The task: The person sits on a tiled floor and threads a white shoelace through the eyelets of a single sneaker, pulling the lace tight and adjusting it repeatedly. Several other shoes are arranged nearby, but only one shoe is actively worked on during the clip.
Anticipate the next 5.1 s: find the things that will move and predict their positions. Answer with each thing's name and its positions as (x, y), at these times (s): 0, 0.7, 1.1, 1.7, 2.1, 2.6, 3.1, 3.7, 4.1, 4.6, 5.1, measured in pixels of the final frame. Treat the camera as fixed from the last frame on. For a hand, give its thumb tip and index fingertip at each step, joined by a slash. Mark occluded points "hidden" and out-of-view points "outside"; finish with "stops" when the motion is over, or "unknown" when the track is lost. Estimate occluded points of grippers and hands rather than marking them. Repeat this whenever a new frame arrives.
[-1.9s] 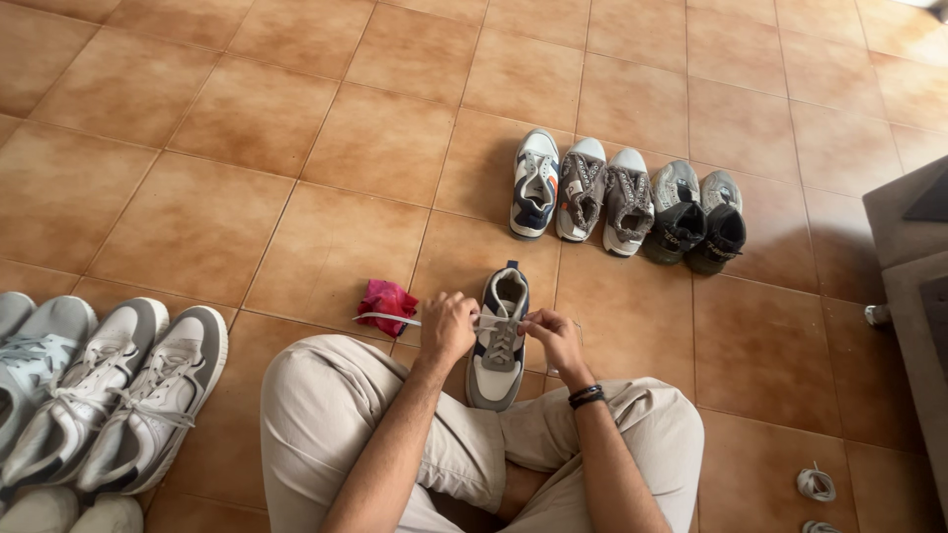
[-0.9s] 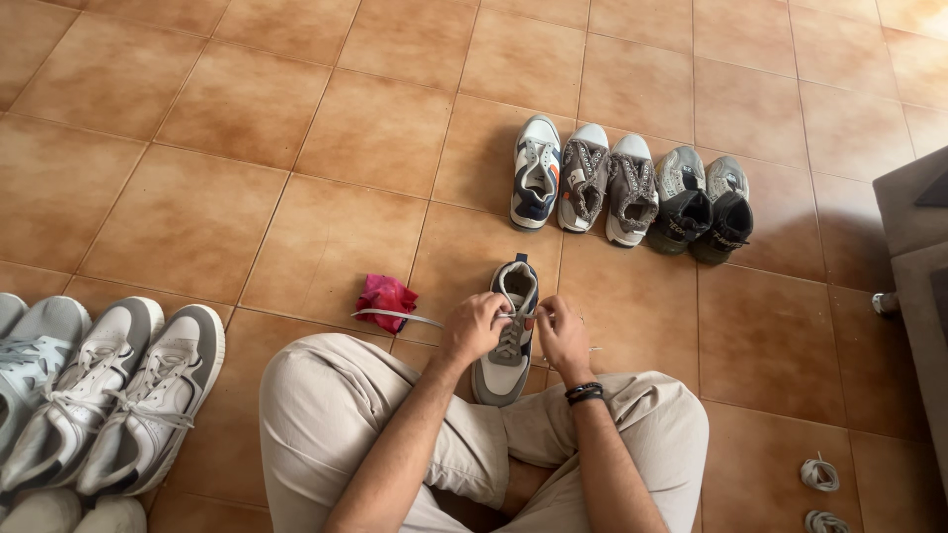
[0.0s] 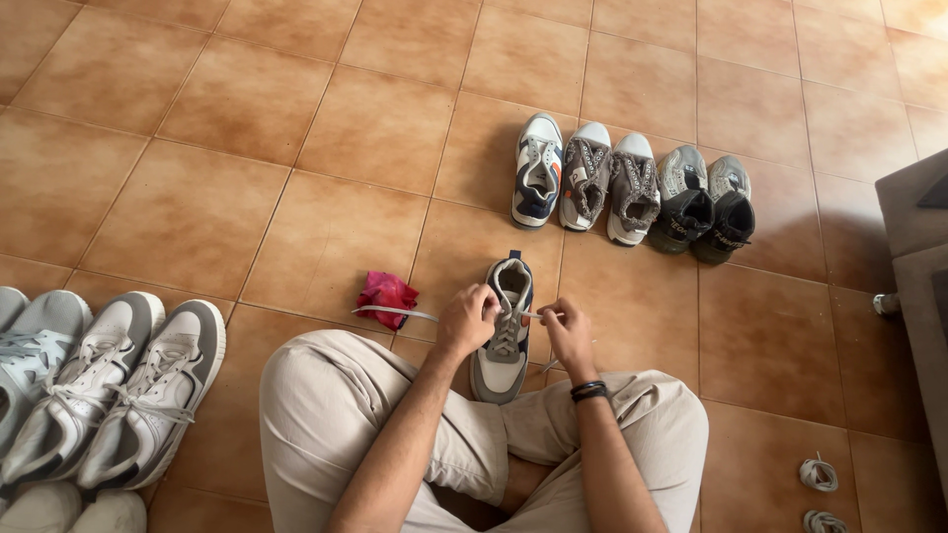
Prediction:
white shoelace: (508, 317) (505, 313) (500, 316) (500, 316) (516, 331) (575, 355) (590, 353) (562, 359) (558, 367) (566, 386) (547, 332)
left hand: (497, 306)/(491, 302) (497, 308)/(489, 305) (496, 310)/(487, 308) (482, 313)/(479, 315) (511, 340)/(503, 340) (569, 372)/(571, 364) (571, 362)/(572, 351) (566, 359)/(548, 359) (560, 360)/(548, 361) (575, 372)/(560, 356) (507, 283)/(499, 286)
right hand: (545, 308)/(543, 315) (529, 306)/(534, 310) (517, 309)/(524, 313) (536, 315)/(541, 320) (550, 331)/(549, 342) (587, 360)/(588, 359) (602, 355)/(615, 338) (566, 352)/(569, 335) (567, 376)/(575, 355) (556, 389)/(571, 376) (645, 363)/(642, 365)

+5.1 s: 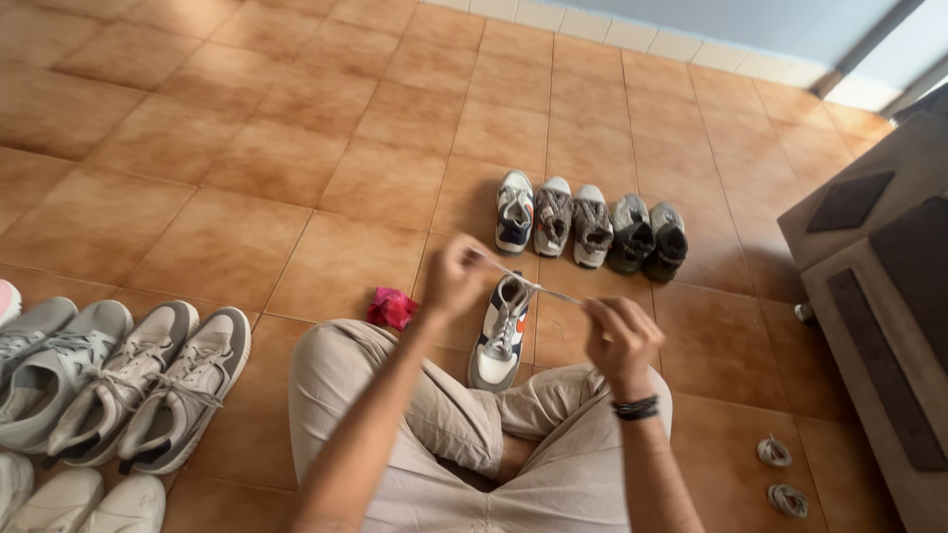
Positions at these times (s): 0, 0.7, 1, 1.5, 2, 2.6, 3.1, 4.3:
white shoelace: (521, 289) (508, 322) (506, 316) (506, 319) (504, 317) (505, 318) (505, 318) (497, 311)
left hand: (490, 256)/(484, 260) (439, 289)/(440, 275) (503, 316)/(503, 306) (500, 309)/(499, 303) (501, 306)/(495, 302) (501, 305)/(493, 308) (503, 304)/(498, 307) (484, 308)/(482, 304)
right hand: (594, 304)/(592, 304) (600, 331)/(596, 324) (512, 323)/(523, 321) (515, 332)/(523, 334) (508, 319)/(517, 324) (512, 327)/(518, 328) (512, 326)/(517, 324) (512, 313)/(515, 314)

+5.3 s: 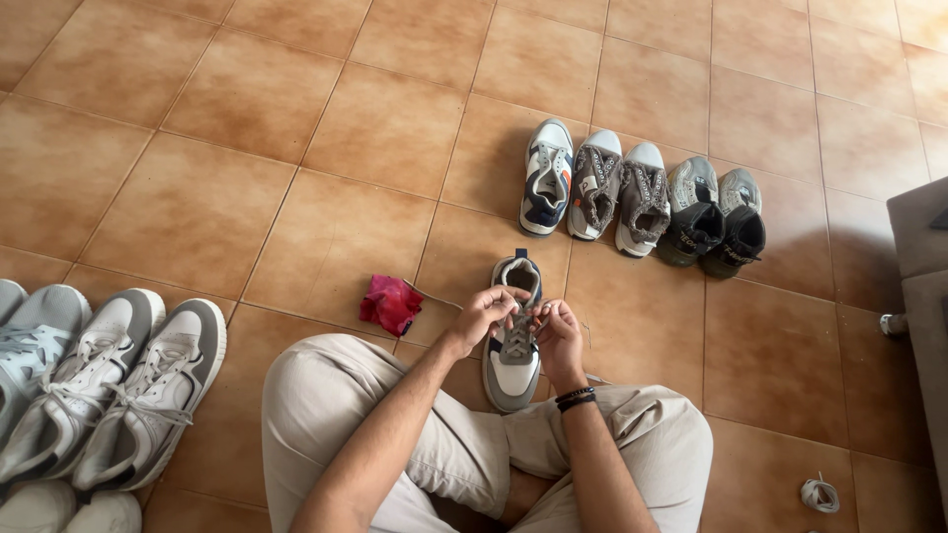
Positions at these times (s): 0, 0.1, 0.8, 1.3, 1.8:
right hand: (552, 305)/(545, 311) (552, 303)/(545, 310) (535, 306)/(532, 322) (526, 312)/(526, 311) (529, 310)/(529, 314)

